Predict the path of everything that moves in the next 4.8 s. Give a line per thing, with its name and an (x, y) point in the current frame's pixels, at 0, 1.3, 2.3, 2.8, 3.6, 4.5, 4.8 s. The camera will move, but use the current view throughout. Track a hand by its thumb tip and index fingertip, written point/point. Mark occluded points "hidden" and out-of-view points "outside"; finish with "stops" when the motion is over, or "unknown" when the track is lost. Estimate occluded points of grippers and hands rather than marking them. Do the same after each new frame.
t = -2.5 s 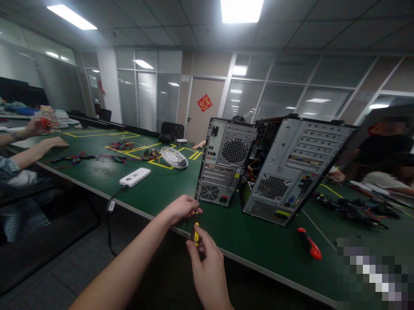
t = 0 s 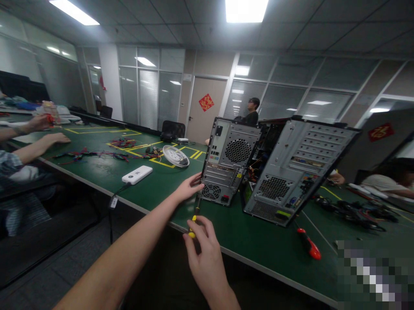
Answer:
yellow and black screwdriver: (195, 214) (209, 221) (205, 221) (203, 219) (200, 217) stops
left hand: (205, 186)/(203, 173) (200, 195)/(199, 197) stops
right hand: (190, 235)/(186, 222) (203, 245)/(201, 231) (202, 246)/(198, 232) (201, 245)/(197, 230) (198, 241)/(194, 228) stops

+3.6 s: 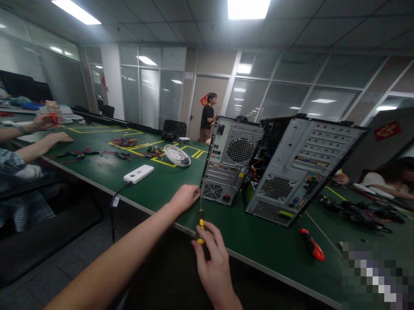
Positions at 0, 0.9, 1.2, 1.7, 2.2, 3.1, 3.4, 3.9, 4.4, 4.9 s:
left hand: (199, 195)/(199, 196) (199, 195)/(199, 196) (199, 194)/(199, 196) (199, 194)/(199, 196) (199, 194)/(199, 196) (210, 182)/(208, 168) (208, 184)/(206, 171) stops

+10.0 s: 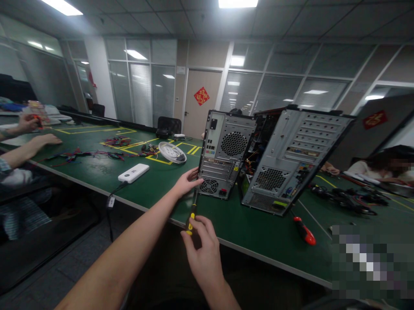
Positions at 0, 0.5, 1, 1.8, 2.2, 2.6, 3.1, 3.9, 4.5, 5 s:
yellow and black screwdriver: (193, 212) (194, 211) (196, 211) (200, 213) (199, 213) (200, 212) stops
right hand: (188, 232)/(187, 220) (190, 229)/(190, 220) (192, 227)/(195, 222) (198, 223)/(200, 218) (197, 219)/(199, 216) (200, 214)/(199, 218) (195, 219)/(201, 218) (197, 222)/(199, 218) (198, 219)/(200, 219) (200, 215)/(202, 216)

